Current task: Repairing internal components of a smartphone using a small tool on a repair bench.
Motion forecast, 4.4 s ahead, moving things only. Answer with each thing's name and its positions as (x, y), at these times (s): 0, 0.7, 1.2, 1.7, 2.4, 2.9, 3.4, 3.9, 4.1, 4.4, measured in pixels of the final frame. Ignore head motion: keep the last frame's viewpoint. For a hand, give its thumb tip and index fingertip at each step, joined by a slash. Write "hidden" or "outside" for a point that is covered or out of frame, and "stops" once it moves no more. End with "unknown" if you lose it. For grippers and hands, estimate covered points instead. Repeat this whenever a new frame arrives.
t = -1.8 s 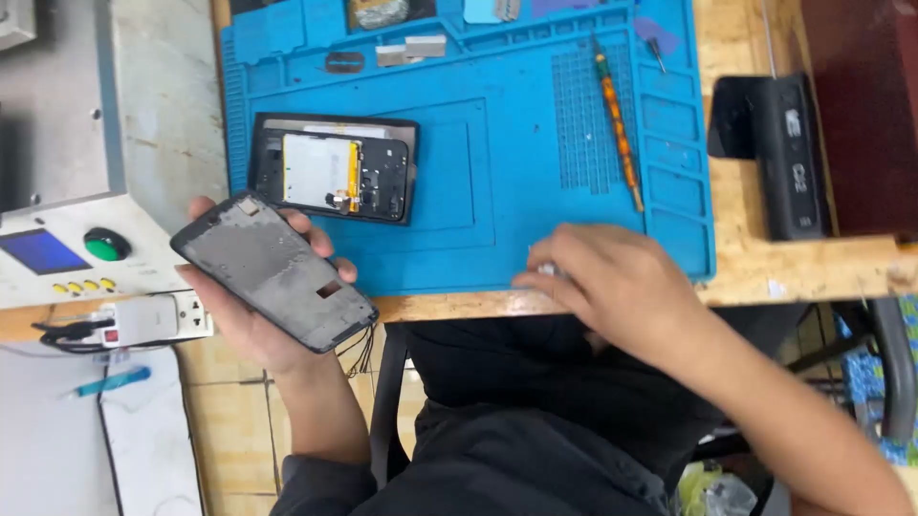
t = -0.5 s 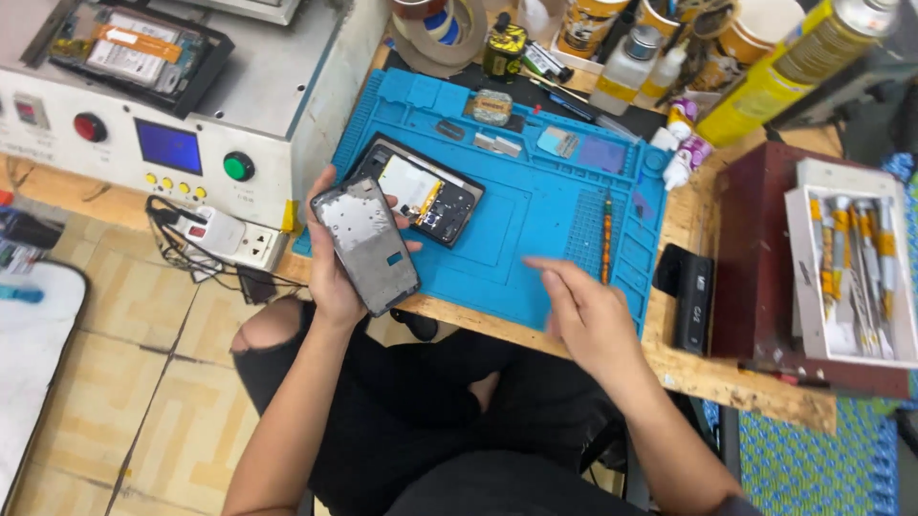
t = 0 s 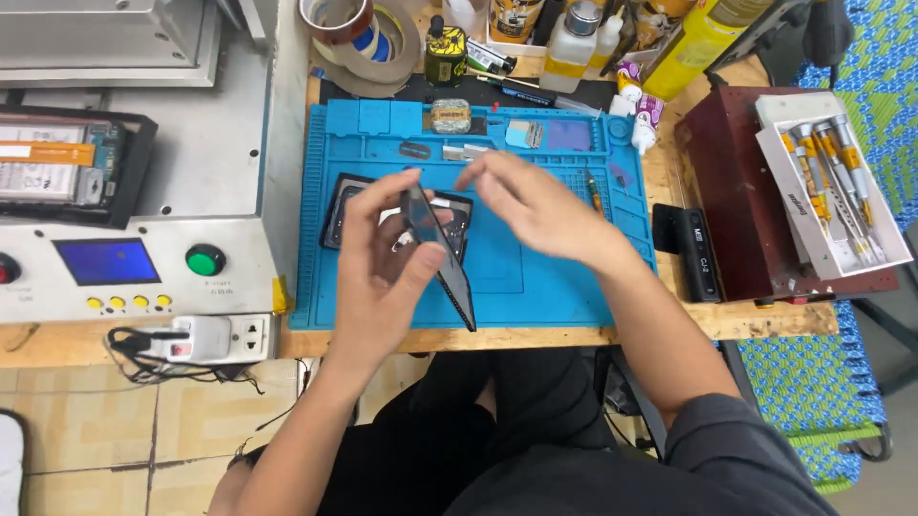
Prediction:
opened smartphone chassis with orange flex cable: (439, 255) (581, 59) (636, 57) (692, 108) (582, 194) (576, 214) (565, 201) (556, 192) (523, 183) (511, 171)
left hand: (439, 250)/(410, 178) (101, 478)/(120, 423) (244, 449)/(246, 449) (320, 395)/(339, 403) (553, 237)/(561, 218) (553, 233)/(537, 192) (521, 221)/(529, 194) (553, 245)/(535, 201) (518, 213)/(510, 198) (504, 209)/(498, 190)
right hand: (479, 166)/(458, 177) (592, 123)/(530, 89) (711, 84)/(578, 66) (748, 194)/(599, 102) (632, 251)/(544, 199) (622, 296)/(545, 209) (631, 245)/(538, 196) (636, 192)/(542, 202) (639, 154)/(550, 152) (684, 115)/(682, 94)

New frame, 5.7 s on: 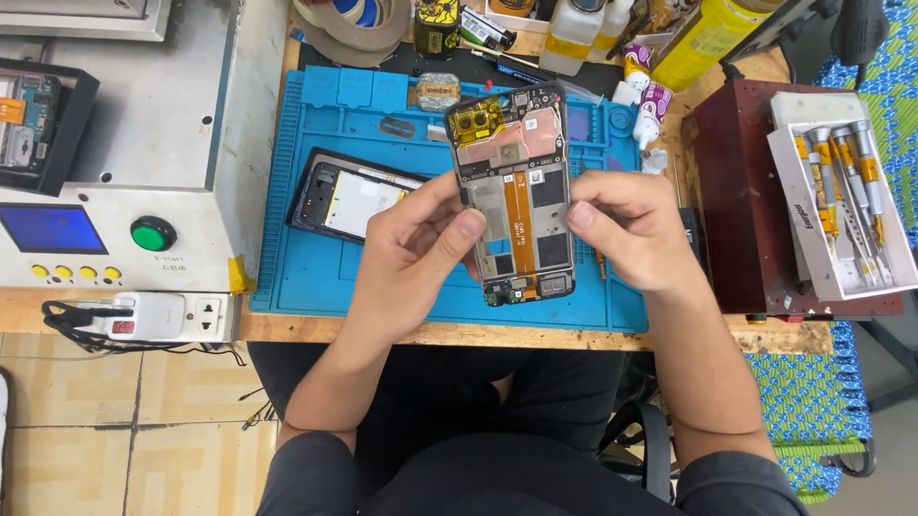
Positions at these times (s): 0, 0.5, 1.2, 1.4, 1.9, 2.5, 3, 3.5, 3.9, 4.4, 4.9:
opened smartphone chassis with orange flex cable: (514, 195) (514, 196) (446, 197) (433, 201) (432, 209) (391, 199) (370, 213) (372, 213) (378, 210) (389, 213) (396, 215)
orange-handled precision blade tool: (601, 264) (601, 264) (601, 264) (590, 221) (589, 158) (571, 265) (543, 300) (547, 303) stops
left hand: (481, 217)/(493, 166) (481, 225)/(492, 176) (378, 188)/(471, 145) (365, 184)/(459, 144) (364, 182)/(462, 144) (315, 199)/(425, 122) (306, 227)/(370, 161) (308, 230)/(370, 167) (316, 231)/(371, 166) (319, 228)/(425, 144) (319, 227)/(436, 143)
right hand: (567, 204)/(556, 228) (568, 205)/(554, 228) (593, 145)/(599, 180) (575, 229)/(597, 195) (650, 131)/(613, 127) (623, 300)/(534, 234) (499, 287)/(488, 260) (497, 288)/(486, 265) (495, 285)/(488, 262) stops

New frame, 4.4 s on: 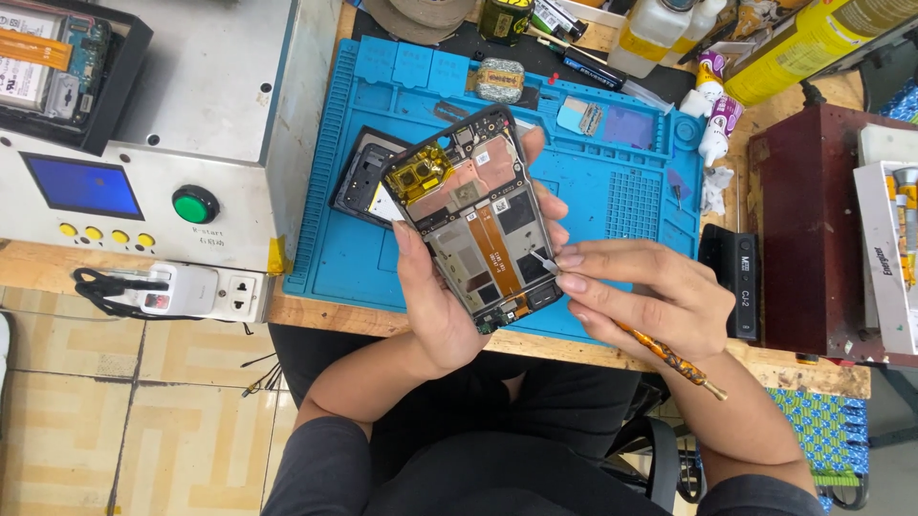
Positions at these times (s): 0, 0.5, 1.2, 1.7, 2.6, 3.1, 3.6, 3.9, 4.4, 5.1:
orange-handled precision blade tool: (641, 337) (644, 341) (633, 345) (627, 346) (631, 349) (631, 344) (628, 344) (634, 343) (625, 334) (618, 332)
left hand: (404, 231)/(521, 146) (401, 229)/(527, 144) (399, 219)/(503, 138) (403, 226)/(512, 141) (409, 230)/(532, 150) (416, 233)/(525, 153) (408, 232)/(520, 147) (411, 242)/(530, 155) (412, 240)/(529, 156) (415, 240)/(515, 148)

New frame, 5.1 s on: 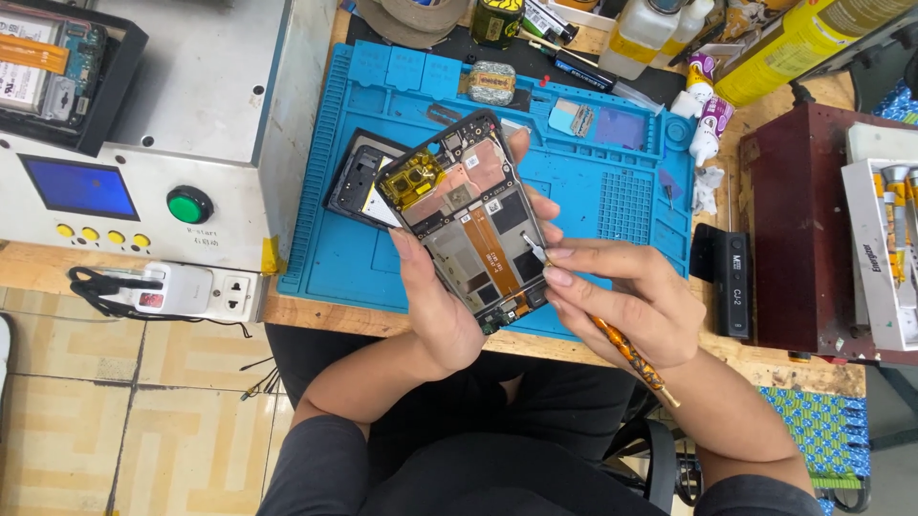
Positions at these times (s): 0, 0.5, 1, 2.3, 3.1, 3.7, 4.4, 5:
opened smartphone chassis with orange flex cable: (468, 224) (468, 213) (467, 214) (456, 216) (533, 278) stops
orange-handled precision blade tool: (604, 325) (609, 317) (607, 312) (589, 312) (652, 374) (604, 360) (612, 359) (604, 362)
left hand: (402, 235)/(501, 145) (399, 207)/(497, 138) (393, 211)/(500, 136) (389, 230)/(485, 131) (487, 253)/(559, 228) (483, 252)/(557, 230) (486, 259)/(555, 237) (486, 261)/(556, 240)
right hand: (546, 289)/(557, 269) (546, 276)/(552, 257) (546, 276)/(554, 256) (531, 276)/(541, 258) (618, 349)/(609, 328) (565, 330)/(573, 319) stops

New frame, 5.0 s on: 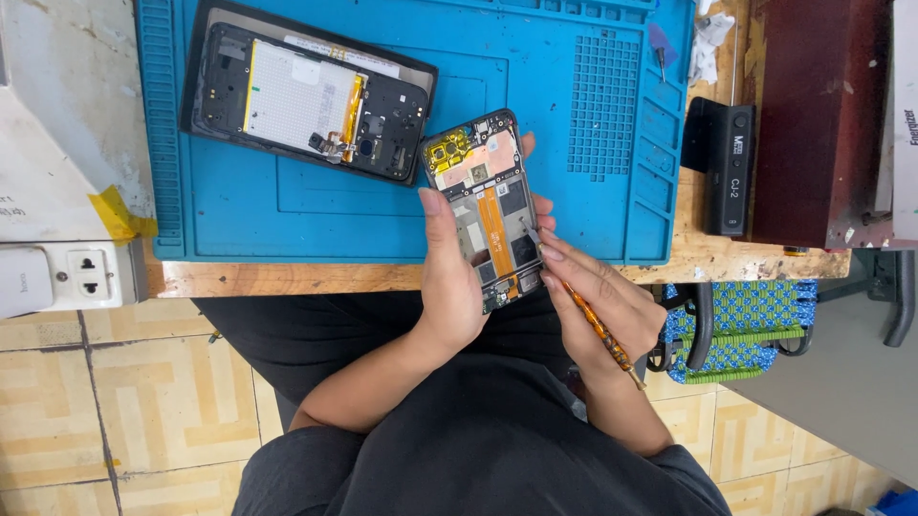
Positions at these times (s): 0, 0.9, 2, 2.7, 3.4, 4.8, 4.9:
opened smartphone chassis with orange flex cable: (485, 212) (491, 221) (488, 220) (486, 221) (490, 221) (588, 254) (584, 222)
orange-handled precision blade tool: (587, 311) (600, 318) (590, 318) (588, 322) (729, 392) (787, 413) (825, 453)
left hand: (423, 198)/(518, 152) (420, 187)/(537, 184) (418, 188)/(529, 159) (410, 185)/(532, 172) (423, 180)/(533, 146) (514, 193)/(697, 160) (511, 165)/(681, 128)
right hand: (541, 270)/(547, 252) (550, 274)/(551, 264) (537, 277)/(540, 261) (540, 272)/(540, 262) (685, 353)/(682, 323) (766, 395)/(727, 409) (791, 410)/(732, 387)

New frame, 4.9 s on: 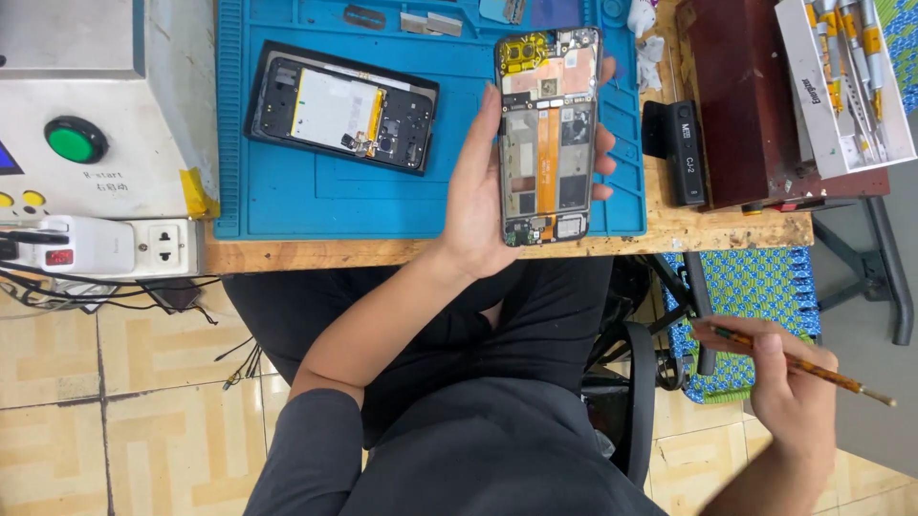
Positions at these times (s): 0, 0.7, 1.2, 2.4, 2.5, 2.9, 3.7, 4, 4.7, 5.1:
opened smartphone chassis with orange flex cable: (548, 138) (520, 144) (521, 144) (515, 146) stops
orange-handled precision blade tool: (796, 363) (552, 260) stops
left hand: (492, 92)/(603, 68) (478, 106)/(558, 100) (480, 104)/(557, 101) (469, 110)/(550, 104) stops
right hand: (759, 327)/(711, 325) (511, 226)/(513, 216) (514, 234)/(512, 217) (505, 232)/(503, 216) stops

